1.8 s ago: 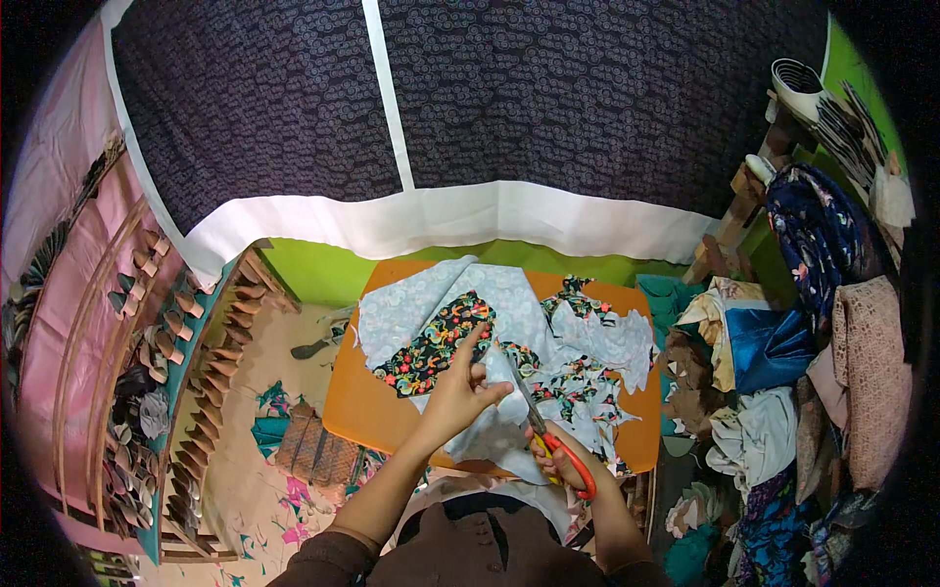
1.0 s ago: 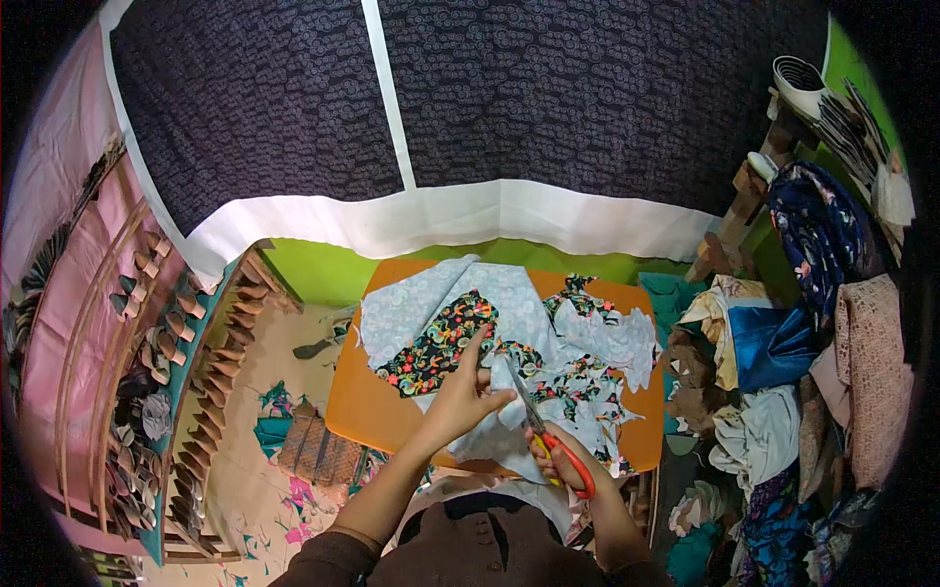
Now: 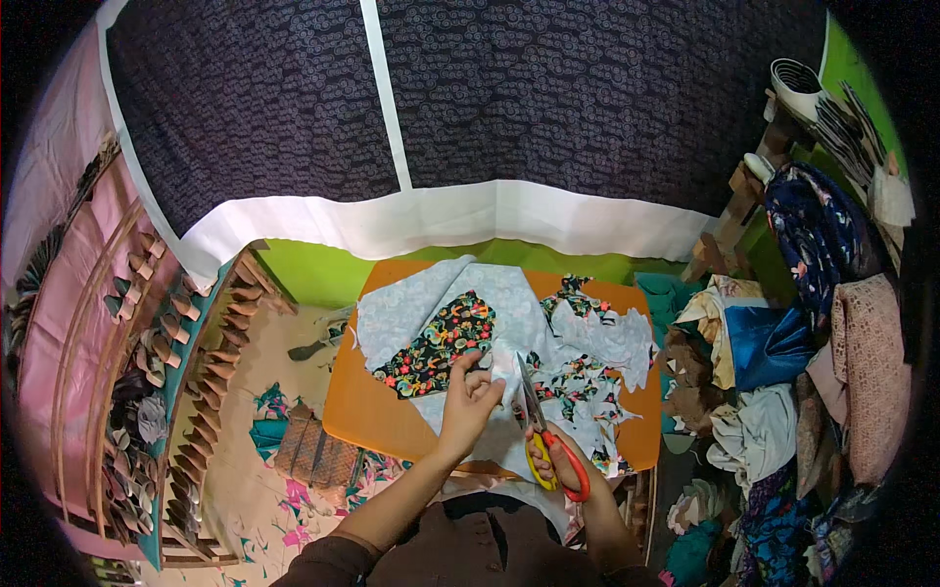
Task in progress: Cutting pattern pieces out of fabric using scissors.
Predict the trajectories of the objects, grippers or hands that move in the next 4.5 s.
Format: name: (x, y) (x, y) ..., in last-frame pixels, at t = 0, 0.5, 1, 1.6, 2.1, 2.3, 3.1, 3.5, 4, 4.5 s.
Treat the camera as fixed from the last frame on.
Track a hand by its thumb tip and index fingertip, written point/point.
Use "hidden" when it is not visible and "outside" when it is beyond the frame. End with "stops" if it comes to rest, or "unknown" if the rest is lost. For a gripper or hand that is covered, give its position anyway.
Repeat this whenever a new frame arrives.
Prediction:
red and yellow scissors: (540, 431) (543, 452) (564, 457) (588, 471) (565, 464) (556, 456) (541, 448) (544, 448) (546, 449) (552, 451)
large floral fabric with pale back: (455, 349) (457, 349) (476, 351) (483, 354) (473, 353) stops
left hand: (501, 383)/(479, 353) (513, 392)/(486, 357) (540, 396)/(511, 357) (570, 415)/(554, 388) (537, 390)/(530, 378) (530, 382)/(523, 388) (532, 382)/(521, 391) (532, 384)/(510, 397) (530, 374)/(525, 381) (540, 376)/(529, 389)
right hand: (558, 441)/(528, 436) (540, 454)/(524, 438) (571, 451)/(545, 447) (599, 456)/(566, 457) (560, 454)/(546, 449) (556, 449)/(538, 444) (551, 438)/(524, 433) (553, 432)/(527, 430) (557, 447)/(526, 433) (566, 440)/(536, 437)

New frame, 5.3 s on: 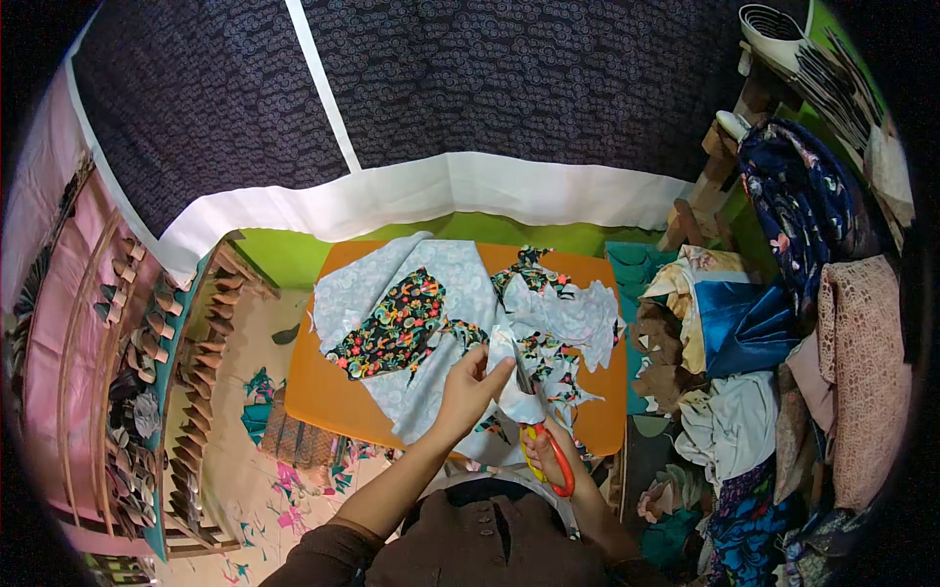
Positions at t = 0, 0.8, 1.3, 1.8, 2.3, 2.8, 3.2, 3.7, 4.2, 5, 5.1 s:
red and yellow scissors: (540, 436) (559, 425) (557, 418) (542, 416) (530, 417) (514, 416) (503, 421) (495, 426) (491, 421) (527, 396) (527, 396)
curved pale fabric cutout: hidden hidden hidden hidden hidden hidden (471, 394) (464, 400) (461, 400) (444, 356) (444, 357)
left hand: (513, 364)/(508, 369) (519, 351)/(518, 358) (518, 348)/(516, 357) (506, 357)/(501, 363) (489, 348)/(488, 355) (476, 358)/(468, 366) (461, 361)/(455, 368) (458, 368)/(450, 376) (451, 372)/(442, 379) (431, 326)/(440, 332) (429, 327)/(442, 331)
right hand: (543, 433)/(521, 426) (563, 421)/(540, 416) (565, 412)/(538, 410) (556, 404)/(523, 414) (524, 414)/(511, 404) (501, 418)/(498, 406) (489, 424)/(487, 411) (482, 430)/(478, 417) (478, 429)/(477, 419) (510, 406)/(531, 386) (517, 407)/(533, 385)

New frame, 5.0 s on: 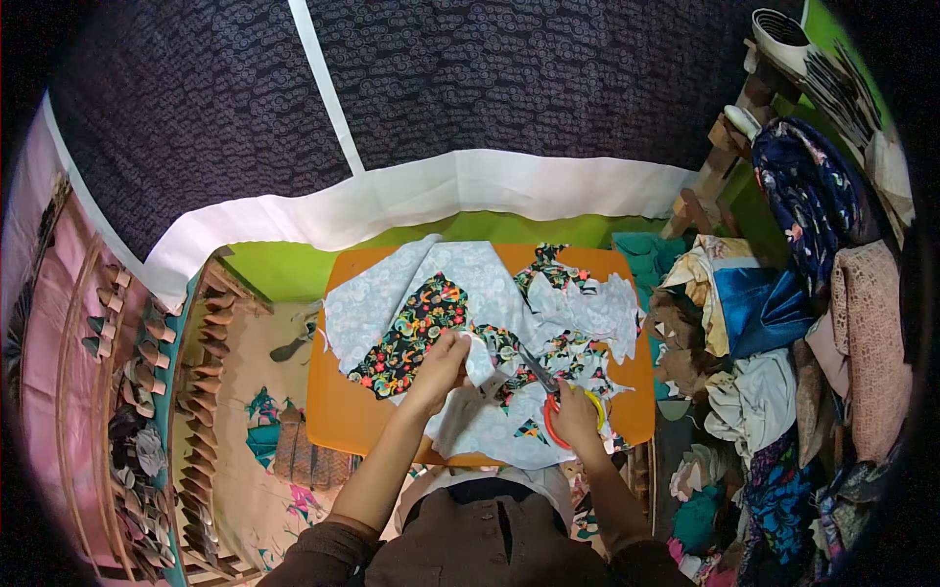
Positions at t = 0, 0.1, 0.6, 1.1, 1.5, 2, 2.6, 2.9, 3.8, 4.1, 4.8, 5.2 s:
red and yellow scissors: (557, 395) (555, 395) (550, 431) (561, 407) stops
large floral fabric with pale back: (433, 332) (433, 332) (433, 332) (433, 332) (433, 332) (433, 332) (427, 333) (415, 343) (430, 332) (441, 321) (446, 337) (438, 333)
curved pale fabric cutout: (480, 367) (479, 367) (541, 375) (596, 381) (597, 312) (580, 310) stops
left hand: (466, 338)/(474, 343) (462, 338)/(475, 340) (511, 363)/(534, 363) (558, 364)/(565, 367) (569, 305)/(556, 299) (547, 376)/(543, 366) (442, 355)/(431, 335) (403, 337)/(421, 341) (418, 311)/(446, 305) (432, 299)/(452, 305) (463, 370)/(458, 354) (419, 335)/(417, 328)
right hand: (543, 407)/(560, 385) (547, 407)/(561, 383) (560, 401)/(544, 400) (635, 354)/(607, 347) (625, 306)/(613, 298) (555, 372)/(550, 362) (462, 336)/(468, 329) (439, 338)/(437, 337) (464, 323)/(482, 309) (501, 296)/(508, 291) (483, 361)/(486, 329) (511, 322)/(502, 307)

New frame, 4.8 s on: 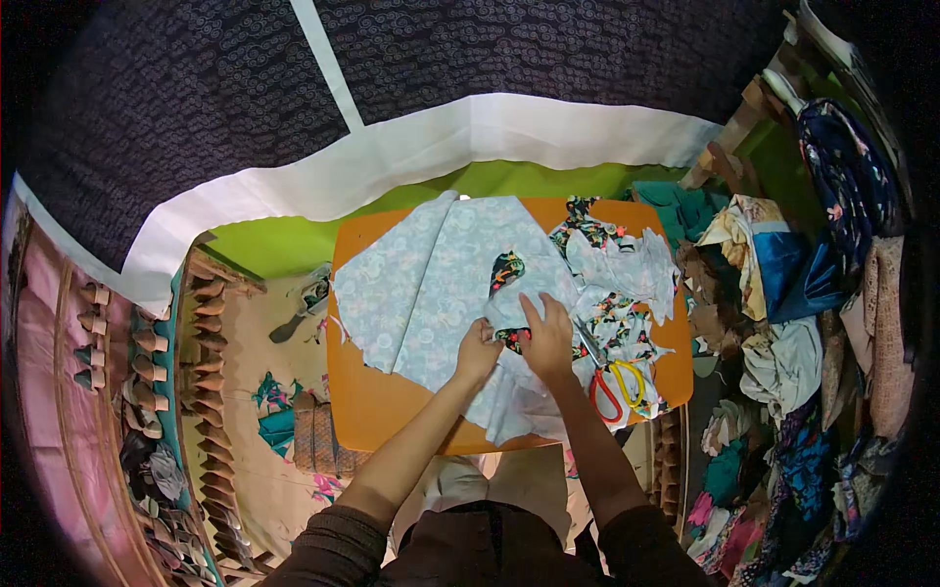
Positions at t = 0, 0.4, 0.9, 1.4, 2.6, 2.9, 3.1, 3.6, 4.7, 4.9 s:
red and yellow scissors: (608, 374) (608, 374) (608, 374) (608, 374) (597, 370) (600, 369) (597, 368) (606, 388) (573, 434) (569, 430)
large floral fabric with pale back: (485, 308) (480, 308) (458, 310) (455, 309) (496, 343) (500, 334) (500, 334) (502, 341) (485, 341) (483, 341)
left hand: (501, 341)/(493, 323) (453, 309)/(448, 300) (378, 275)/(373, 272) (512, 374)/(504, 350) (542, 424)/(539, 405) (597, 404)/(597, 385) (600, 402)/(598, 382) (521, 420)/(523, 415) (513, 407)/(520, 416) (520, 408)/(526, 418)
right hand: (526, 331)/(529, 297) (563, 290)/(553, 274) (580, 312)/(565, 294) (568, 327)/(557, 312) (603, 392)/(602, 366) (603, 396)/(606, 366) (604, 396)/(604, 363) (610, 409)/(606, 383) (582, 439)/(559, 442) (581, 440)/(560, 440)

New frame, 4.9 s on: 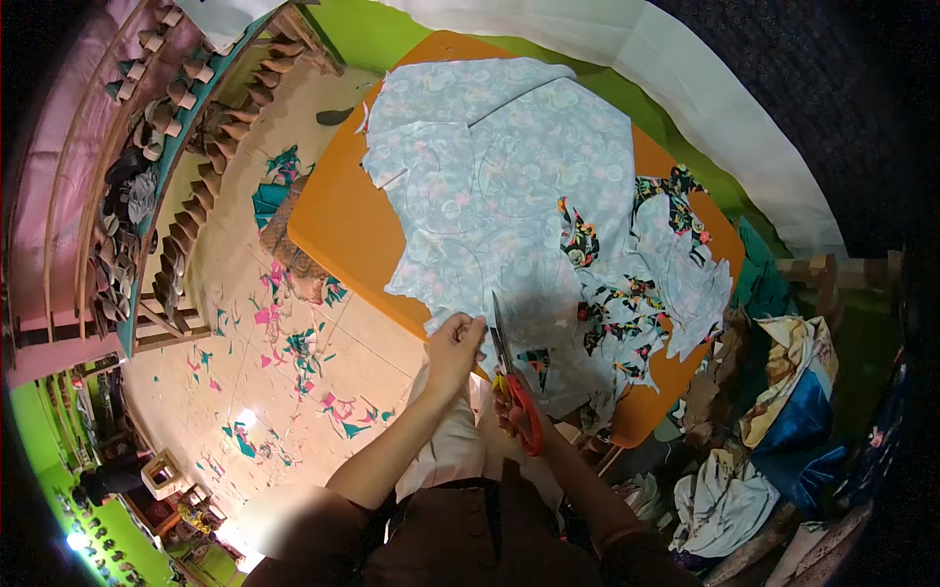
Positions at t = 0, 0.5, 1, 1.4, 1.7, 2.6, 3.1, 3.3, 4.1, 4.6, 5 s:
left hand: (482, 317)/(480, 332) (480, 314)/(479, 331) (483, 323)/(479, 338) (490, 330)/(485, 344) (489, 330)/(485, 346) (483, 344)/(470, 360) (482, 353)/(469, 365) (479, 354)/(470, 368) (478, 323)/(473, 322) (479, 335)/(475, 331) (481, 343)/(470, 335)
right hand: (511, 398)/(495, 380) (510, 398)/(499, 377) (512, 399)/(490, 378) (530, 403)/(497, 395) (539, 406)/(505, 383) (537, 384)/(498, 382) (541, 368)/(502, 368) (544, 367)/(508, 368) (543, 389)/(515, 379) (536, 385)/(511, 377) (532, 383)/(510, 384)

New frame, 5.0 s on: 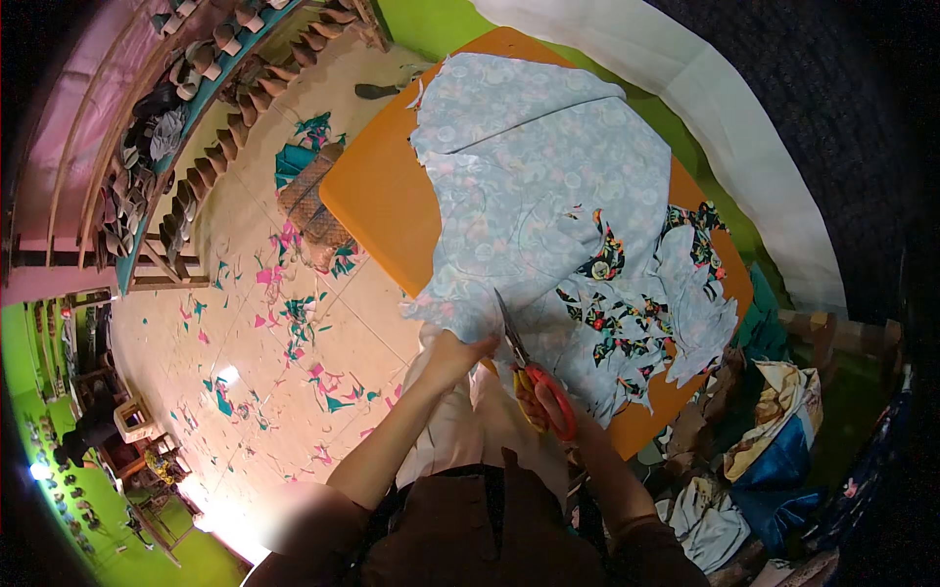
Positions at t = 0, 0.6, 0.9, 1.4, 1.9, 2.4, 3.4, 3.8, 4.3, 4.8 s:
red and yellow scissors: (529, 368) (531, 371) (526, 366) (521, 365) (520, 368) (515, 365) (519, 358) (529, 358) (514, 359) (490, 356)
left hand: (494, 336)/(483, 326) (482, 316)/(468, 300) (483, 317)/(471, 304) (479, 320)/(466, 306) (478, 321)/(457, 302) (482, 324)/(460, 307) (484, 342)/(476, 323) (470, 344)/(460, 323) (456, 313)/(444, 310) (441, 310)/(437, 297)
right hand: (538, 382)/(514, 380) (537, 378)/(515, 375) (534, 381)/(510, 372) (530, 379)/(508, 373) (534, 375)/(510, 385) (533, 385)/(501, 379) (541, 362)/(500, 361) (549, 361)/(513, 362) (517, 407)/(498, 361) (509, 372)/(473, 358)

